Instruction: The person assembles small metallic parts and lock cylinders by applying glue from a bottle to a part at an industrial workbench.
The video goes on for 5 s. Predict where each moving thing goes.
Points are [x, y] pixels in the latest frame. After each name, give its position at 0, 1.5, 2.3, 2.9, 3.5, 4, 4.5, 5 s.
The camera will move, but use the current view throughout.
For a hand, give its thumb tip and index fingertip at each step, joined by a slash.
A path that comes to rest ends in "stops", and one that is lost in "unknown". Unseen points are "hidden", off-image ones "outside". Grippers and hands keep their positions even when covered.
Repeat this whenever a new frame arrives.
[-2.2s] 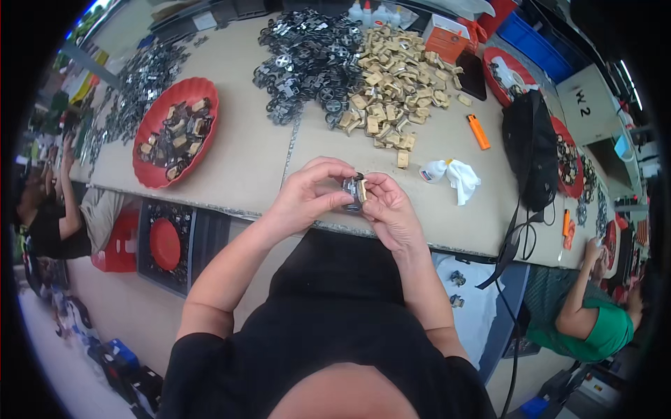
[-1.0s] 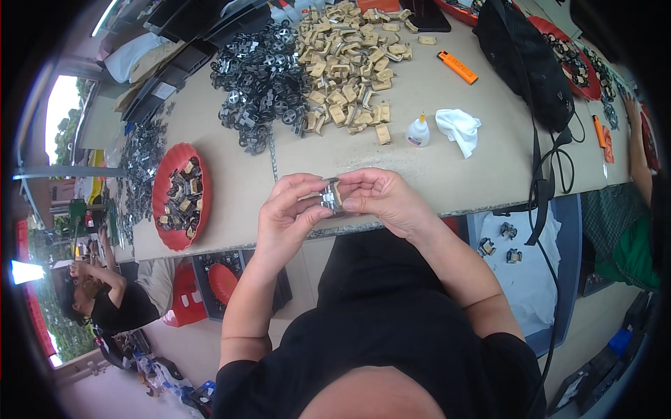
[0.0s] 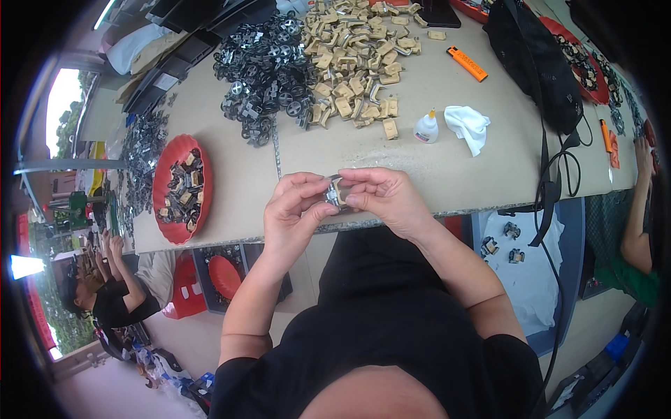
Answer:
gold block and dark metal clip assembly: [335, 194] [340, 206] [341, 209] [340, 198] stops
left hand: [332, 209]/[329, 183] [330, 216]/[330, 195] [337, 220]/[332, 207] [332, 204]/[331, 187] [339, 209]/[335, 178] [341, 208]/[337, 175] [342, 204]/[337, 175] [337, 205]/[339, 184]
right hand: [351, 202]/[341, 178] [348, 218]/[345, 198] [354, 218]/[347, 203] [357, 191]/[348, 185] [355, 198]/[345, 175] [360, 193]/[352, 173] [361, 191]/[354, 170] [356, 195]/[351, 173]

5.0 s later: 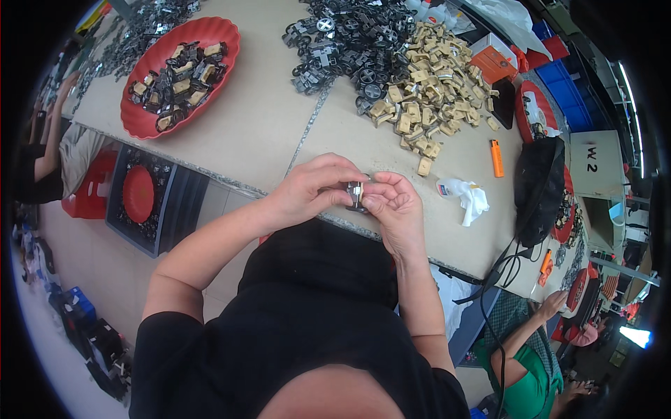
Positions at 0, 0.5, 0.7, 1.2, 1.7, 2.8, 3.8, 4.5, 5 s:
gold block and dark metal clip assembly: [355, 195] [354, 198] [354, 193] [352, 195] [348, 198] [369, 188] [370, 179] stops
left hand: [344, 198]/[363, 183] [344, 201]/[362, 184] [345, 200]/[364, 179] [340, 203]/[355, 183] [336, 207]/[346, 186] [350, 200]/[362, 190] [364, 183]/[370, 158] [365, 186]/[375, 165] [363, 187]/[375, 165]
right hand: [368, 201]/[372, 178] [367, 200]/[369, 182] [365, 199]/[367, 179] [352, 213]/[358, 188] [352, 211]/[358, 191] [373, 189]/[367, 173] [379, 179]/[379, 169] [371, 186]/[382, 173] [371, 186]/[384, 174]

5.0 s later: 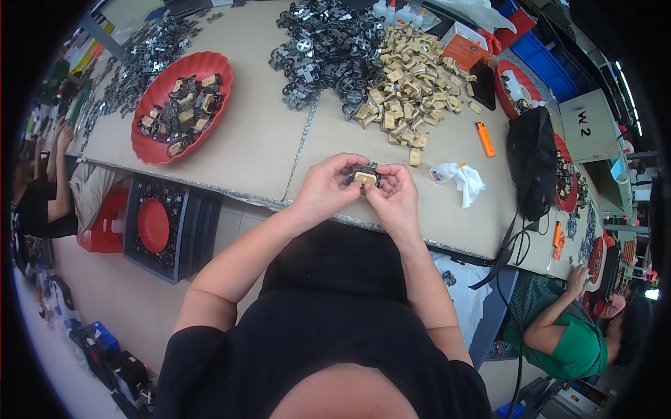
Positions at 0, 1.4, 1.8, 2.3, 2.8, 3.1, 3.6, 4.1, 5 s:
left hand: [360, 186]/[367, 164] [359, 183]/[366, 160] [357, 196]/[369, 172] [360, 189]/[362, 161] [359, 173]/[365, 165] [361, 171]/[360, 175] [361, 180]/[364, 164] stops
right hand: [367, 184]/[378, 171] [370, 184]/[377, 170] [373, 193]/[378, 187] [376, 190]/[380, 179] [383, 177]/[374, 181] [384, 174]/[374, 180] [375, 177]/[374, 172] [365, 185]/[372, 174] [369, 186]/[372, 172]

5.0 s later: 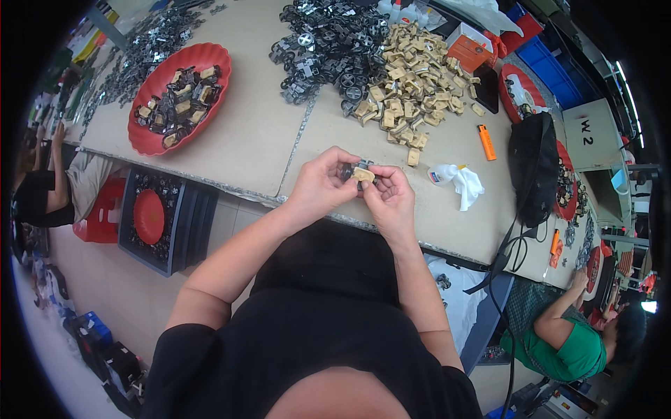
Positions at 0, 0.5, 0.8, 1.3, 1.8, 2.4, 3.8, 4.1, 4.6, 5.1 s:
gold block and dark metal clip assembly: [361, 174] [361, 173] [360, 175] [359, 175] [363, 176] [363, 177] [364, 189] [365, 190] [361, 178] [361, 175]
left hand: [357, 183]/[360, 164] [358, 181]/[358, 166] [356, 181]/[357, 167] [355, 182]/[357, 168] [355, 184]/[359, 167] [357, 186]/[361, 169] [364, 161]/[358, 184] [367, 161]/[359, 185] [362, 172]/[361, 167] [358, 182]/[363, 161]
right hand: [366, 184]/[370, 170] [364, 184]/[370, 172] [363, 186]/[369, 173] [363, 187]/[368, 175] [365, 185]/[372, 174] [371, 184]/[374, 176] [381, 177]/[373, 194] [383, 177]/[373, 194] [375, 175]/[371, 175] [366, 184]/[371, 171]

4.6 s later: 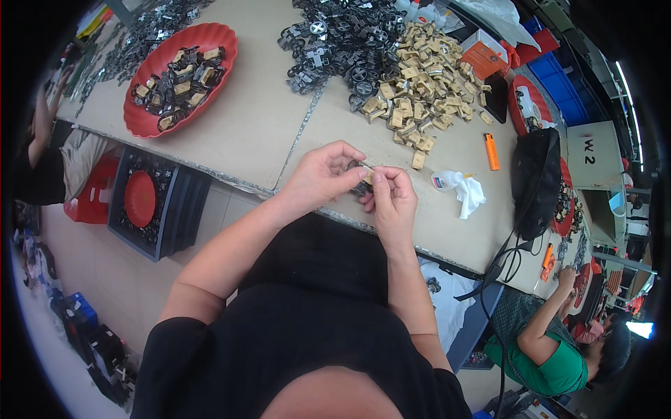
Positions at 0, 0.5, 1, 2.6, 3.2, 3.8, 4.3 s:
small gold block: hidden hidden hidden hidden [411, 141] [393, 145] [370, 158]
left hand: [365, 172]/[364, 167] [360, 182]/[366, 161] [357, 185]/[364, 162] [151, 73]/[143, 69] [403, 151]/[413, 134] [392, 145]/[391, 145] [370, 165]/[376, 151]
right hand: [377, 176]/[373, 176] [367, 185]/[373, 171] [370, 184]/[374, 173] [367, 180]/[370, 169] [442, 201]/[462, 198] [447, 187]/[454, 173] [457, 178]/[451, 168]

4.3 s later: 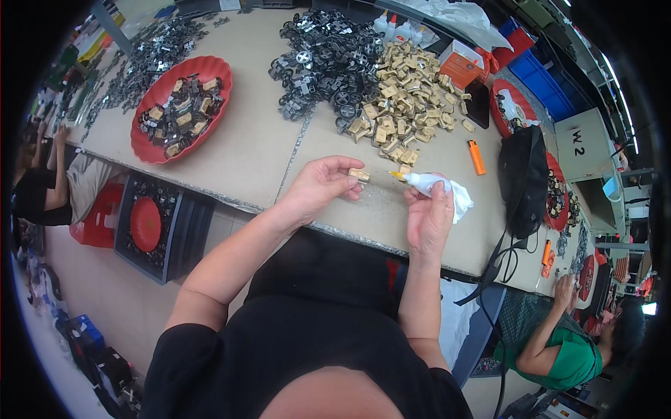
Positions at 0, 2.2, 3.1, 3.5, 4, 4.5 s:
white glue bottle with yellow tip: [426, 183] hidden [441, 168] stops
small gold block: [359, 175] [356, 180] [362, 176] [390, 182] [396, 185] [398, 185]
left hand: [358, 181]/[363, 168] [354, 187]/[360, 171] [359, 182]/[362, 169] [383, 184]/[393, 174] [341, 123]/[363, 111] [308, 149]/[311, 126]

